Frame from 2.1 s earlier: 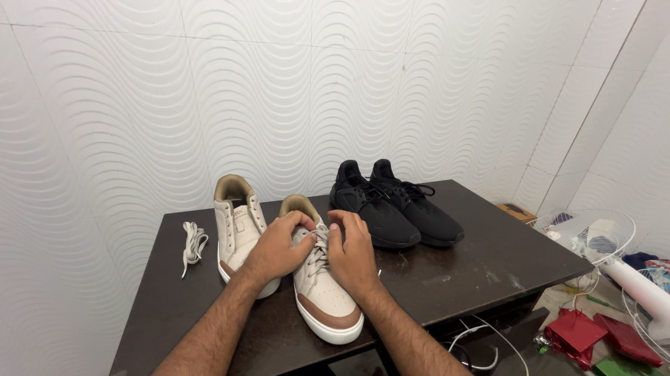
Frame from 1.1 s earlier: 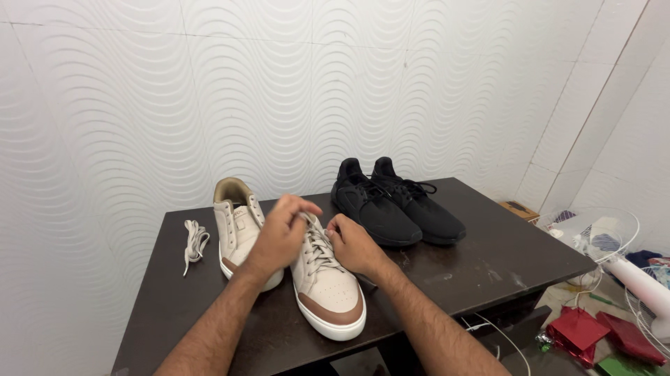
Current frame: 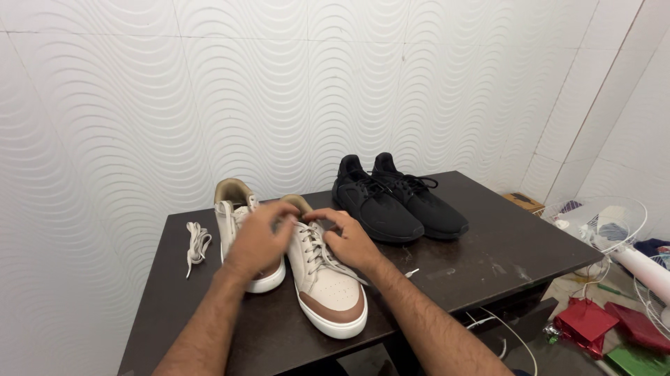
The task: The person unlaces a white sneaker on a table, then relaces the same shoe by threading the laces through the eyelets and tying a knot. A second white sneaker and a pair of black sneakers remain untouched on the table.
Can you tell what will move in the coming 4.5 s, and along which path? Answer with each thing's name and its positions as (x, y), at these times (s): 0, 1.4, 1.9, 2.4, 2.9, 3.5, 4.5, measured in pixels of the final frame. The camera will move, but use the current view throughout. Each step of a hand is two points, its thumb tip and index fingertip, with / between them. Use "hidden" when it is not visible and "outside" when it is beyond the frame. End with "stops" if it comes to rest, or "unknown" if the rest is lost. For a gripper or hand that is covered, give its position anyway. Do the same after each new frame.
off-white shoelace: (313, 244) (320, 255) (323, 251) (324, 250) (323, 249) (323, 250) (325, 255)
left hand: (293, 221)/(295, 209) (317, 216)/(309, 233) (316, 228)/(318, 231) (316, 231)/(318, 225) (312, 227)/(307, 221) (204, 188)/(203, 192) (321, 239)/(323, 226)
right hand: (327, 237)/(308, 218) (328, 218)/(325, 231) (333, 234)/(329, 234) (334, 234)/(335, 231) (336, 228)/(336, 224) (443, 197)/(430, 194) (341, 232)/(329, 221)

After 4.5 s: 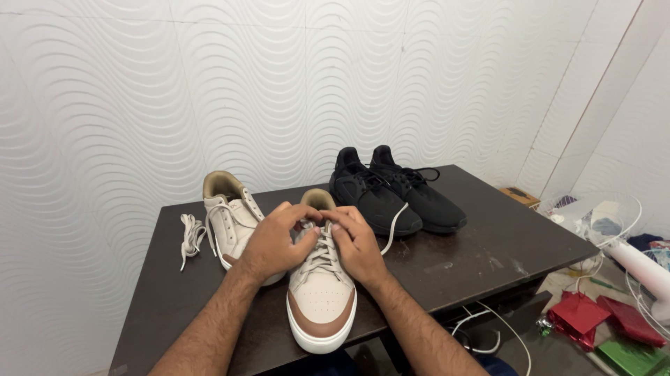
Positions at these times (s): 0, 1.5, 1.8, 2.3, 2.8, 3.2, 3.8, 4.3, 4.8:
left hand: (317, 233)/(318, 220) (314, 227)/(315, 223) (302, 217)/(299, 208) (301, 204)/(302, 205) (320, 229)/(319, 220) (296, 209)/(295, 209) (319, 229)/(318, 227) (310, 220)/(306, 209) (267, 196)/(262, 186)

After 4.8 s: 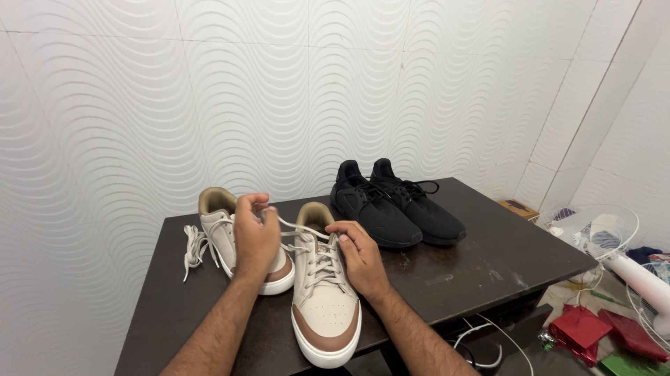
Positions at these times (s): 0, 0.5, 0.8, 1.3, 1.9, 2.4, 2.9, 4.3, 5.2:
left hand: (272, 208)/(266, 198) (318, 239)/(314, 236) (304, 218)/(303, 216) (310, 226)/(309, 215) (301, 236)/(306, 228) (305, 237)/(310, 235) (311, 240)/(303, 222) (303, 227)/(301, 224) (312, 245)/(304, 229)
right hand: (344, 237)/(330, 231) (343, 239)/(329, 231) (343, 243)/(328, 232) (333, 246)/(326, 232) (312, 245)/(313, 241) (345, 225)/(339, 224) (311, 241)/(312, 225) (336, 222)/(332, 223) (328, 227)/(326, 223)

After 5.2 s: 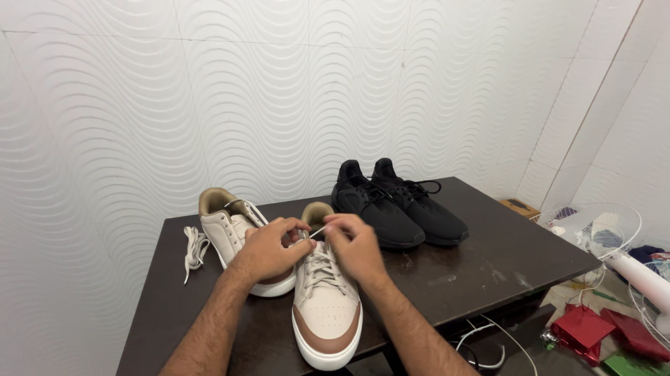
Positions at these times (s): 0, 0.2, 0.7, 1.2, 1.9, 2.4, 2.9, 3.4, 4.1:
left hand: (313, 246)/(305, 230) (313, 247)/(305, 231) (269, 196)/(274, 179) (320, 254)/(318, 224) (219, 201)/(196, 186) (304, 237)/(308, 232) stops
right hand: (329, 228)/(327, 224) (381, 211)/(382, 207) (351, 233)/(344, 219) (339, 248)/(337, 233) (332, 253)/(328, 244) (327, 257)/(319, 250) (339, 237)/(329, 235) (313, 256)/(311, 242) (318, 256)/(314, 246)

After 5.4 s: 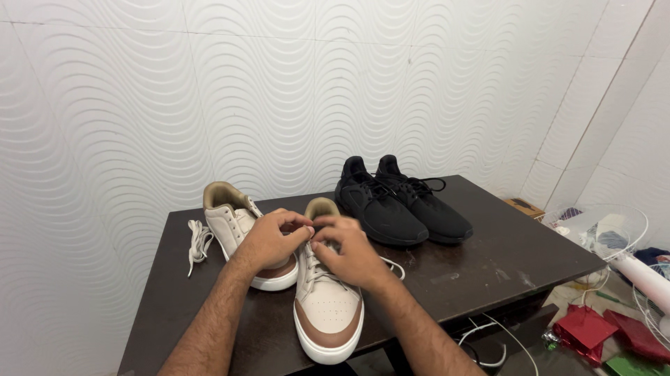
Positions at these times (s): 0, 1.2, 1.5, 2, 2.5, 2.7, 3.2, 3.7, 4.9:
off-white shoelace: (318, 266) (327, 262) (329, 265) (335, 266) (335, 266) (335, 266) (335, 264) stops
left hand: (309, 232)/(309, 226) (308, 231)/(307, 227) (321, 237)/(327, 232) (333, 254)/(335, 244) (333, 243)/(335, 231) (334, 243)/(333, 240) (335, 245)/(336, 240) (339, 244)/(338, 229) (324, 234)/(328, 219)
right hand: (319, 245)/(318, 236) (359, 217)/(360, 206) (352, 234)/(339, 216) (352, 234)/(339, 226) (354, 231)/(343, 225) (353, 230)/(343, 226) (358, 225)/(342, 223) (362, 224)/(344, 224) (365, 223)/(343, 224)

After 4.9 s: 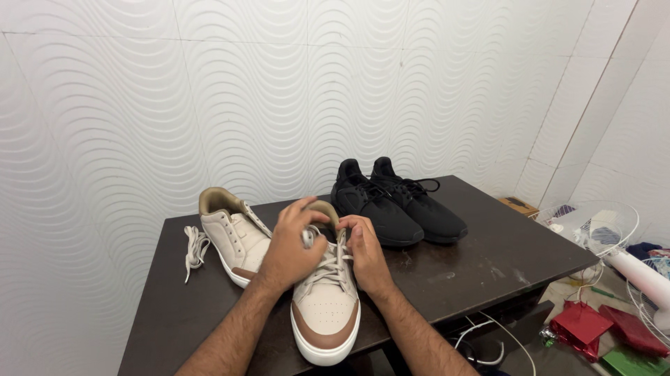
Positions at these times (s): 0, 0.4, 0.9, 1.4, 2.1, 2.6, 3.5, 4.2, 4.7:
left hand: (321, 238)/(324, 222) (333, 252)/(331, 248) (326, 250)/(331, 238) (299, 214)/(289, 199) (317, 244)/(321, 232) (267, 195)/(260, 187) (318, 265)/(323, 242) (321, 256)/(320, 244) (319, 250)/(323, 229)
right hand: (360, 225)/(339, 227) (361, 225)/(339, 227) (362, 225)/(340, 225) (363, 225)/(339, 227) (334, 242)/(337, 228) (334, 242)/(337, 228) (338, 236)/(337, 228) (344, 234)/(339, 229) (346, 231)/(338, 228)

